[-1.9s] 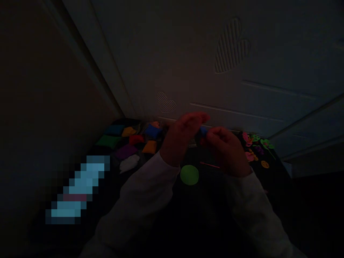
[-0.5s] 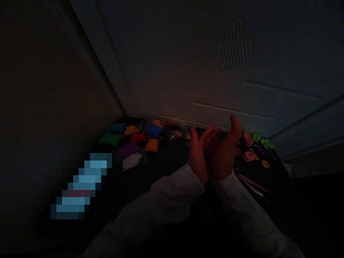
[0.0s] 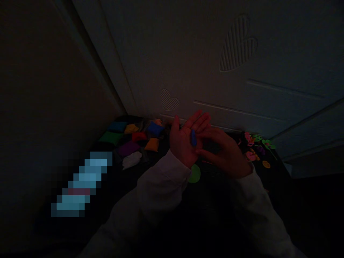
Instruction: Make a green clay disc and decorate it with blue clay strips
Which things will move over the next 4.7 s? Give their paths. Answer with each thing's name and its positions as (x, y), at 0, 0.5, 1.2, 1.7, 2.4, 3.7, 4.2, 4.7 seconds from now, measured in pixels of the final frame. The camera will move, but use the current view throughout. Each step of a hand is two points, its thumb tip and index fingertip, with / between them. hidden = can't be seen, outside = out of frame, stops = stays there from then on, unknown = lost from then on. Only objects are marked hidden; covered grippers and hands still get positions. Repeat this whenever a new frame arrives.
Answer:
small blue clay strip: (193, 138) (209, 128) (215, 129) (218, 182) hidden hidden hidden hidden
left hand: (178, 115)/(202, 112) (204, 121)/(202, 118) (214, 132)/(216, 119) (193, 112)/(195, 105) (186, 107)/(189, 104) unknown
right hand: (197, 153)/(195, 139) (216, 135)/(213, 128) (217, 135)/(219, 129) (222, 187)/(223, 188) (211, 182)/(215, 188) (207, 186)/(209, 189) (211, 198)/(214, 191) (212, 201)/(215, 193)

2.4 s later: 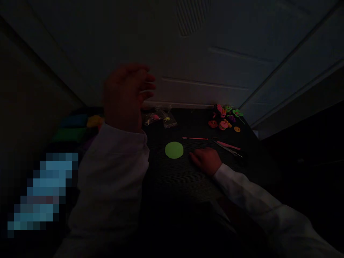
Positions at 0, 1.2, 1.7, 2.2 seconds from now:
right hand: (193, 154)/(198, 159) (190, 158)/(193, 161) (194, 166)/(197, 160) (195, 168)/(198, 162)

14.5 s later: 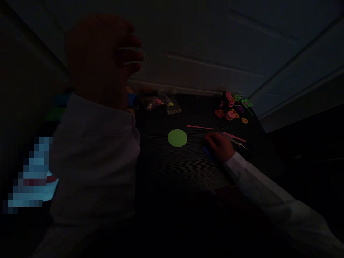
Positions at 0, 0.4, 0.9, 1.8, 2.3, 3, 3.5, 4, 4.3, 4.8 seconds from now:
small blue clay strip: (207, 151) (205, 152) (185, 133) (176, 137) (176, 134) (176, 135) (186, 134) (188, 135) (187, 133) (189, 81)
left hand: (118, 27)/(122, 33) (133, 33)/(137, 32) (183, 133)/(184, 126) (177, 131)/(176, 124) (174, 128)/(174, 124) (174, 128)/(175, 124) (181, 133)/(178, 125) (180, 131)/(177, 122) (181, 133)/(178, 122) (190, 85)/(182, 62)
right hand: (207, 138)/(205, 138) (208, 157)/(208, 150) (185, 140)/(186, 132) (179, 147)/(177, 143) (180, 146)/(174, 142) (182, 144)/(177, 137) (183, 139)/(182, 131) (185, 139)/(184, 132) (184, 137)/(184, 130) (192, 90)/(190, 88)

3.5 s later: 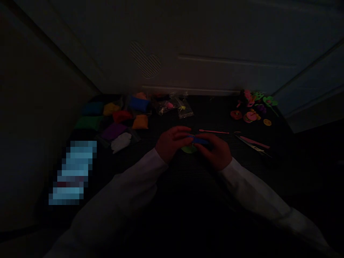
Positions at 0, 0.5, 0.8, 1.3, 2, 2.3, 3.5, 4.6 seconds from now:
small blue clay strip: (199, 140) (200, 141) (200, 140) (203, 88) (199, 61) (198, 63) (203, 63) (207, 51)
left hand: (193, 140)/(191, 130) (192, 138)/(189, 128) (193, 139)/(190, 127) (204, 94)/(194, 66) (195, 67)/(196, 64) (193, 68)/(195, 64) (197, 72)/(201, 58) (186, 60)/(195, 60)
right hand: (196, 146)/(195, 137) (198, 146)/(197, 138) (196, 144)/(197, 136) (206, 98)/(203, 95) (202, 60)/(197, 65) (202, 61)/(196, 57) (204, 70)/(197, 65) (224, 46)/(214, 51)

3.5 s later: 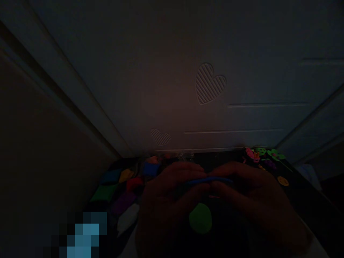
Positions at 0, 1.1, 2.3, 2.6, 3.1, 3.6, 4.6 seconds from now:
small blue clay strip: (209, 180) (210, 170) (206, 172) (205, 173) (205, 173) (207, 171) (205, 181)
left hand: (205, 185)/(207, 177) (196, 176)/(202, 171) (201, 179)/(202, 166) (201, 177)/(205, 170) (201, 178)/(203, 172) (193, 175)/(194, 164) (205, 191)/(205, 173)
right hand: (210, 187)/(204, 181) (222, 172)/(215, 172) (211, 177)/(208, 172) (209, 182)/(204, 172) (211, 181)/(208, 174) (211, 177)/(207, 170) (211, 181)/(207, 173)

